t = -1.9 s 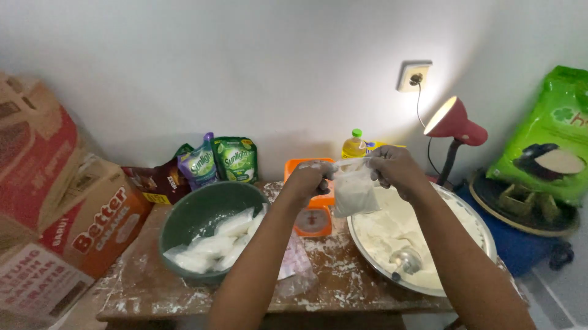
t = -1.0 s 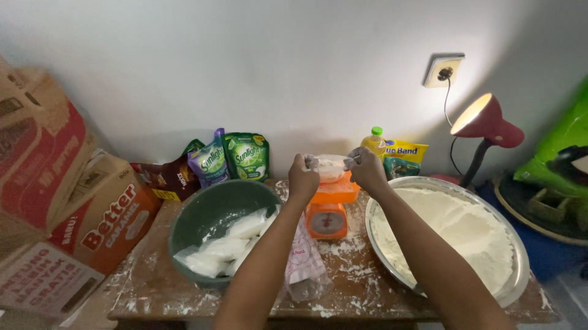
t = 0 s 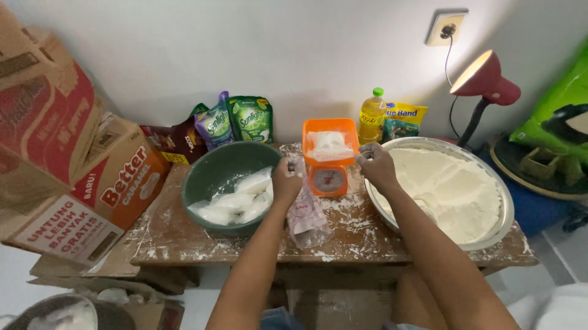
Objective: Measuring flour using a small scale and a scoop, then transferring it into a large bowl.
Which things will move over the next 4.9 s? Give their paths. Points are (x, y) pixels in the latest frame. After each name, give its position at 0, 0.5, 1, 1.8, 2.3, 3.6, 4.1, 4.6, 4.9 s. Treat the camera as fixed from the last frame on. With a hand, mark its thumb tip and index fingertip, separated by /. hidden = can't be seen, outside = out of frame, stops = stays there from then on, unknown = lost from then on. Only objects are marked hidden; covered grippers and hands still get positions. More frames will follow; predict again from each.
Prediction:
clear plastic bag of flour: (329, 146) (329, 146) (329, 146) (329, 146) (329, 146) (329, 146) (328, 143) (331, 129) (341, 125)
left hand: (302, 164)/(298, 164) (294, 184)/(292, 180) (292, 181)/(289, 178) (291, 183)/(288, 179) (289, 184)/(287, 180) (321, 161)/(309, 156) (316, 140)/(315, 150) (316, 114)/(314, 119) (327, 105)/(325, 111)
right hand: (358, 156)/(361, 151) (362, 182)/(363, 180) (361, 186)/(362, 183) (360, 188)/(360, 184) (359, 188)/(359, 184) (342, 155)/(349, 146) (344, 139)/(348, 140) (344, 109)/(346, 112) (357, 104)/(357, 107)

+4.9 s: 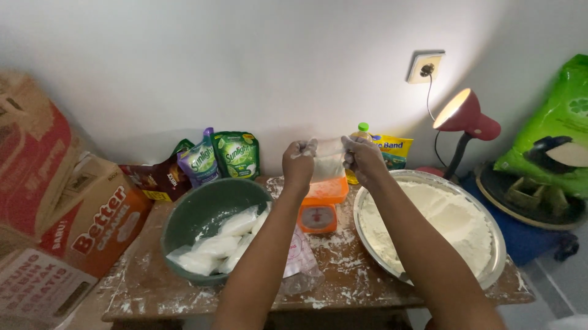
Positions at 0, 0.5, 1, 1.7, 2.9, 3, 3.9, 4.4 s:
clear plastic bag of flour: (328, 160) (370, 163) (392, 210) (384, 218) (381, 216) (378, 215) stops
metal scoop: (412, 257) (412, 257) (412, 257) (412, 257) (407, 259) (408, 259) (420, 229) (405, 238)
left hand: (313, 141)/(311, 147) (355, 149)/(350, 153) (384, 194)/(374, 196) (374, 203)/(373, 213) (363, 216)/(366, 207) stops
right hand: (342, 139)/(343, 141) (387, 140)/(387, 143) (394, 182)/(397, 185) (385, 223)/(391, 219) (411, 263)/(396, 244) (412, 269)/(390, 252) (429, 218)/(433, 233) (420, 226)/(419, 239)

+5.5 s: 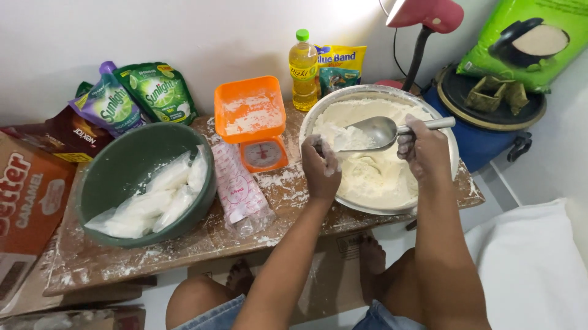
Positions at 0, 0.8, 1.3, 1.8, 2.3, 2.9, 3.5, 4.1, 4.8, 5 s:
clear plastic bag of flour: (331, 139) (342, 141) (341, 140) (342, 139) (341, 140) (345, 141) (345, 140) (340, 134) stops
metal scoop: (379, 133) (351, 127) (355, 130) (389, 137) (354, 187) (362, 183) stops
left hand: (325, 145)/(316, 137) (329, 149)/(324, 136) (330, 149)/(333, 141) (329, 152)/(331, 140) (325, 149)/(327, 141) (328, 147)/(329, 139) (337, 142)/(325, 137) (318, 121)/(318, 120) (322, 114)/(322, 110) (320, 117)/(325, 116)
right hand: (407, 117)/(405, 129) (356, 130)/(365, 135) (364, 130)/(368, 130) (385, 144)/(391, 146) (359, 195)/(347, 190) (360, 128)/(361, 128) (359, 125)/(359, 127) (359, 118)/(361, 120) (366, 115)/(369, 116) (365, 115)/(367, 116)

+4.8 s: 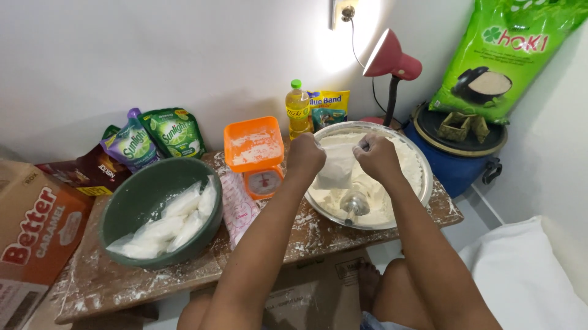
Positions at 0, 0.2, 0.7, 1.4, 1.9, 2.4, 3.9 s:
clear plastic bag of flour: (335, 166) (335, 166) (330, 159) (262, 118) (262, 124) (267, 143) (268, 147)
left hand: (317, 149)/(317, 146) (315, 152)/(320, 151) (303, 140)/(311, 138) (238, 99)/(240, 98) (245, 117)/(245, 119) (258, 148)/(255, 146) (240, 188)/(237, 181)
right hand: (356, 149)/(358, 150) (354, 149)/(357, 150) (351, 131)/(352, 130) (275, 90)/(278, 90) (275, 106)/(278, 105) (286, 134)/(290, 135) (301, 175)/(300, 168)

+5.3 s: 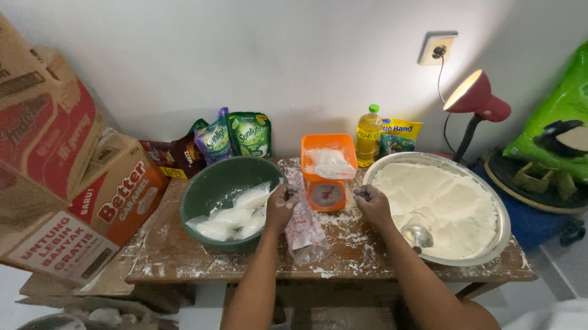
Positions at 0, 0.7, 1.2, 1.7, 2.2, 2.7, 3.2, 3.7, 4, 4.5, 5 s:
clear plastic bag of flour: (330, 163) (330, 163) (330, 163) (330, 163) (331, 165) (330, 148) (349, 138) (395, 170) (403, 192) (402, 198) (392, 192)
left hand: (298, 197)/(296, 190) (299, 197)/(296, 190) (298, 197)/(297, 190) (298, 191)/(297, 187) (320, 171)/(318, 172) (321, 144)/(315, 146) (339, 117)/(331, 123) (395, 153)/(386, 150) (401, 171)/(394, 178) (396, 174)/(392, 177) (381, 182)/(378, 184)
right hand: (356, 196)/(355, 190) (356, 196)/(355, 191) (356, 196)/(355, 190) (357, 190)/(363, 179) (347, 166)/(350, 164) (345, 137)/(347, 138) (365, 110)/(366, 114) (401, 139)/(400, 142) (411, 163)/(411, 166) (418, 191)/(417, 195) (409, 184)/(407, 185)

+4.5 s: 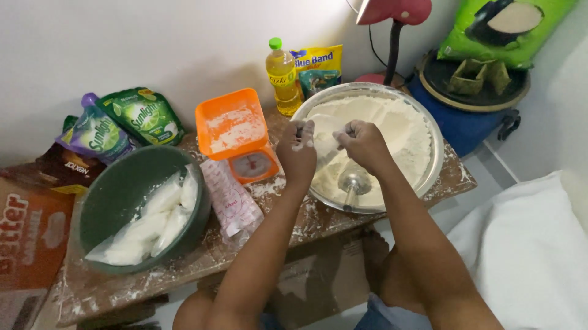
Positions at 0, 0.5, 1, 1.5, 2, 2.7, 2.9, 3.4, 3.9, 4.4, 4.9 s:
clear plastic bag of flour: (324, 147) (315, 141) (312, 137) (315, 134) (324, 137) (318, 136) stops
metal scoop: (354, 183) (354, 183) (354, 183) (354, 183) (349, 166) (353, 152) (348, 159) (359, 155) (357, 154) (377, 147) (369, 115)
left hand: (308, 123)/(305, 127) (298, 135)/(296, 137) (321, 155)/(317, 141) (311, 161)/(315, 150) (316, 165)/(319, 153) (314, 164)/(316, 151) (315, 164)/(317, 152) (313, 162)/(317, 151) (314, 162)/(317, 149) (314, 163)/(319, 148) (319, 162)/(324, 149)
right hand: (338, 136)/(339, 139) (330, 128)/(330, 128) (331, 130)/(335, 114) (351, 167)/(344, 154) (349, 181)/(349, 171) (370, 130)/(372, 142) (362, 142)/(363, 150) (375, 139)/(375, 151) (373, 139)/(374, 147) (401, 130)/(400, 137) (395, 92)/(396, 107)

